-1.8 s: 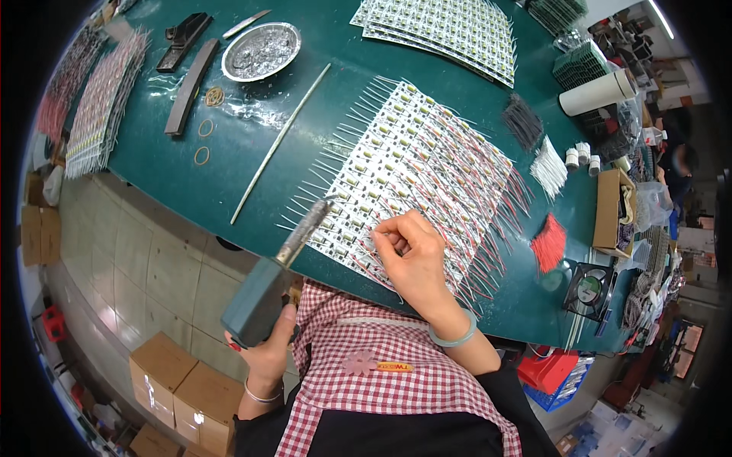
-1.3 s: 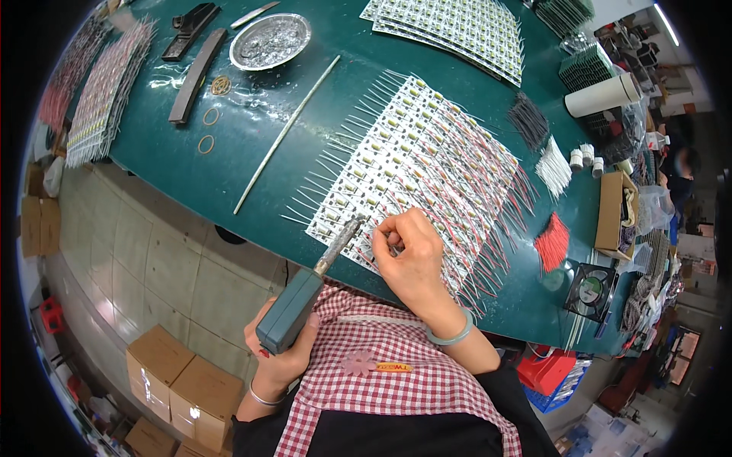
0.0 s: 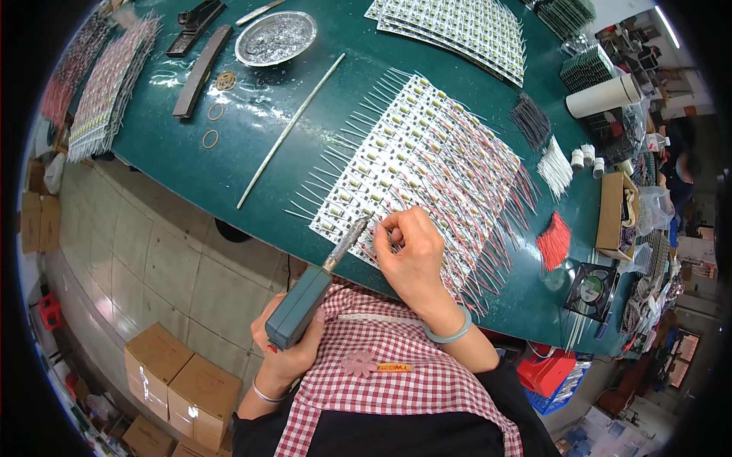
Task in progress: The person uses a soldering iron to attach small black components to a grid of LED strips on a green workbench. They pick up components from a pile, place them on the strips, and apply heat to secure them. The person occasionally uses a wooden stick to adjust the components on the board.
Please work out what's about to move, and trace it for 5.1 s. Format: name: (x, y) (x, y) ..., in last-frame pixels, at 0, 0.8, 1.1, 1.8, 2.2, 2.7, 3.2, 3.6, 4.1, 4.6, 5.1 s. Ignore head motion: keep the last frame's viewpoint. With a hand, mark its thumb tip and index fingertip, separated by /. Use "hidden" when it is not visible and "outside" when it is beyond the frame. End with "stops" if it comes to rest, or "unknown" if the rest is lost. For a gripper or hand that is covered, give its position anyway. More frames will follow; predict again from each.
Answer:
teal soldering gun: (311, 286) (302, 285) (296, 279) (287, 257) (293, 263) (308, 268) (324, 274) (321, 273) (286, 262) (291, 259) (293, 266)
short black wire: hidden hidden hidden hidden (518, 121) (396, 206) (392, 212) (394, 210) hidden hidden hidden
left hand: (318, 314)/(309, 301) (311, 313)/(304, 301) (305, 307)/(294, 296) (303, 284)/(295, 270) (311, 289)/(299, 277) (320, 299)/(311, 284) (327, 301)/(319, 288) (325, 301)/(317, 286) (296, 287)/(284, 273) (305, 286)/(294, 272) (309, 293)/(299, 280)
right hand: (381, 230)/(389, 233) (381, 230)/(388, 232) (379, 225)/(384, 228) (505, 135)/(507, 133) (512, 126)/(515, 125) (396, 213)/(403, 214) (393, 219)/(401, 218) (395, 218)/(403, 219) (525, 148)/(527, 151) (541, 179)/(543, 180) (552, 178)/(553, 177)

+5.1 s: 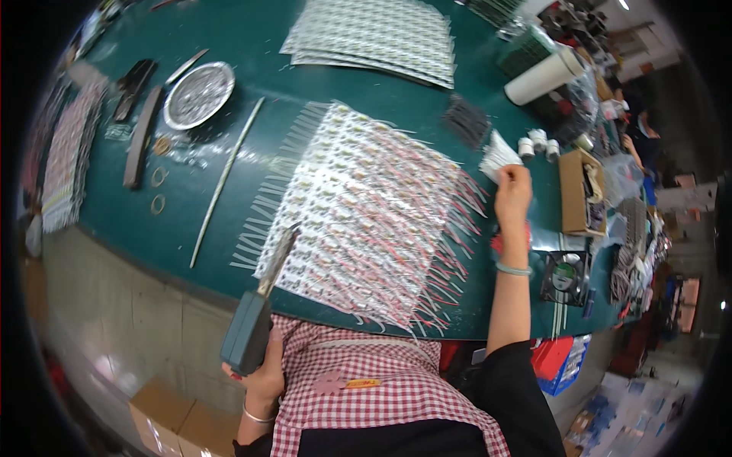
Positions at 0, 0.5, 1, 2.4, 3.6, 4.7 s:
teal soldering gun: (254, 310) (260, 314) (275, 313) (262, 313) (257, 316) (274, 333)
short white wire: (500, 170) (340, 234) (334, 246) hidden hidden hidden
short black wire: hidden hidden hidden hidden (472, 123) (324, 270)
left hand: (273, 333)/(263, 322) (279, 339)/(263, 328) (285, 341)/(273, 329) (279, 336)/(267, 326) (272, 338)/(260, 327) (282, 355)/(272, 346)
right hand: (502, 172)/(503, 171) (349, 237)/(351, 233) (333, 248)/(339, 246) (330, 246)/(334, 243) (472, 125)/(473, 122) (329, 273)/(329, 272)

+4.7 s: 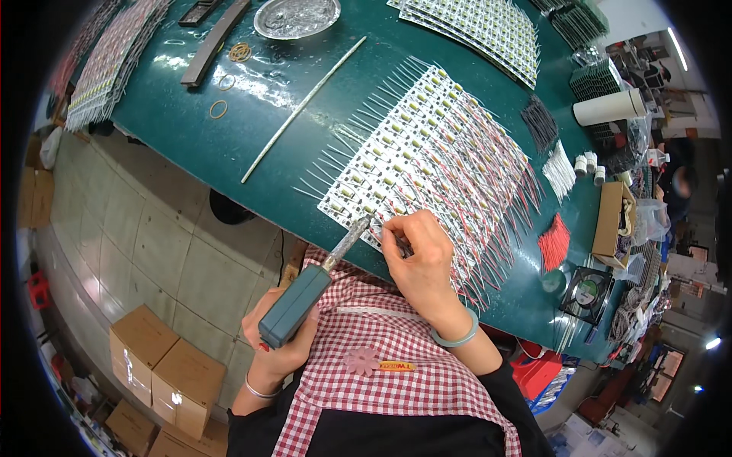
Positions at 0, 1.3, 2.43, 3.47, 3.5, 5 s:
teal soldering gun: (310, 283) (295, 286) (288, 293) (148, 79) (152, 74) (170, 62)
long pale wooden stick: (300, 109) (300, 109) (300, 109) (300, 109) (300, 109) (263, 127)
short black wire: (385, 225) (392, 247) (378, 232) hidden hidden hidden
left hand: (312, 310)/(304, 298) (302, 311)/(293, 297) (299, 319)/(290, 307) (146, 80)/(153, 91) (147, 77)/(153, 89) (222, 212)/(229, 209)
right hand: (388, 230)/(392, 228) (395, 251)/(401, 249) (380, 235)/(386, 237) (540, 156)/(543, 155) (540, 147)/(543, 146) (416, 190)/(428, 143)

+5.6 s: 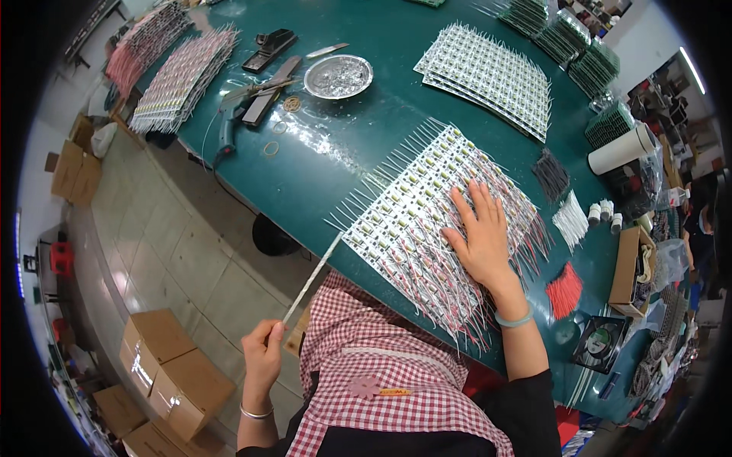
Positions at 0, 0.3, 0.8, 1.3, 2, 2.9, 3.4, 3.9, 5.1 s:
long pale wooden stick: (312, 278) (308, 280) (330, 260) (334, 252) (358, 225) (361, 210) (391, 218) (396, 211) (400, 210)
left hand: (279, 323)/(282, 329) (277, 327)/(283, 333) (294, 304)/(296, 311) (297, 295)/(299, 301) (315, 269)/(316, 275) (316, 264)/(323, 261) (340, 280)/(361, 257) (335, 269)/(355, 242) (329, 279)/(368, 243)

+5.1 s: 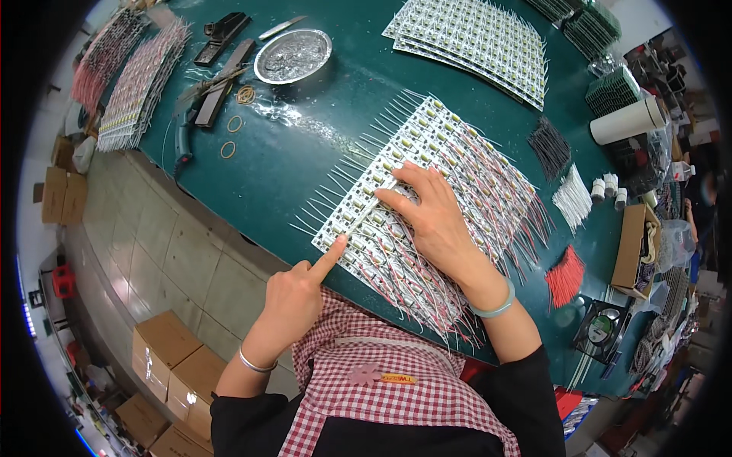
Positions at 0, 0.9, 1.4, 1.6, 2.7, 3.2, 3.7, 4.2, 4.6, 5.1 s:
long pale wooden stick: (375, 201) (368, 212) (330, 214) (339, 203) (372, 162) (387, 144) (405, 126) (435, 134) (423, 130) (361, 120)
left hand: (308, 281)/(344, 240) (302, 289)/(331, 256) (279, 295)/(298, 257) (287, 283)/(309, 246) (312, 241)/(340, 202) (314, 220)/(347, 183) (342, 191)/(377, 150) (362, 192)/(398, 160) (359, 182)/(388, 156) (320, 192)/(330, 159)
right hand: (409, 209)/(384, 193) (419, 217)/(393, 197) (425, 212)/(409, 193) (424, 213)/(409, 194) (420, 213)/(409, 197) (421, 212)/(408, 195) (416, 213)/(408, 196) (415, 215)/(407, 196) (415, 215)/(406, 197) (456, 160)/(446, 144)

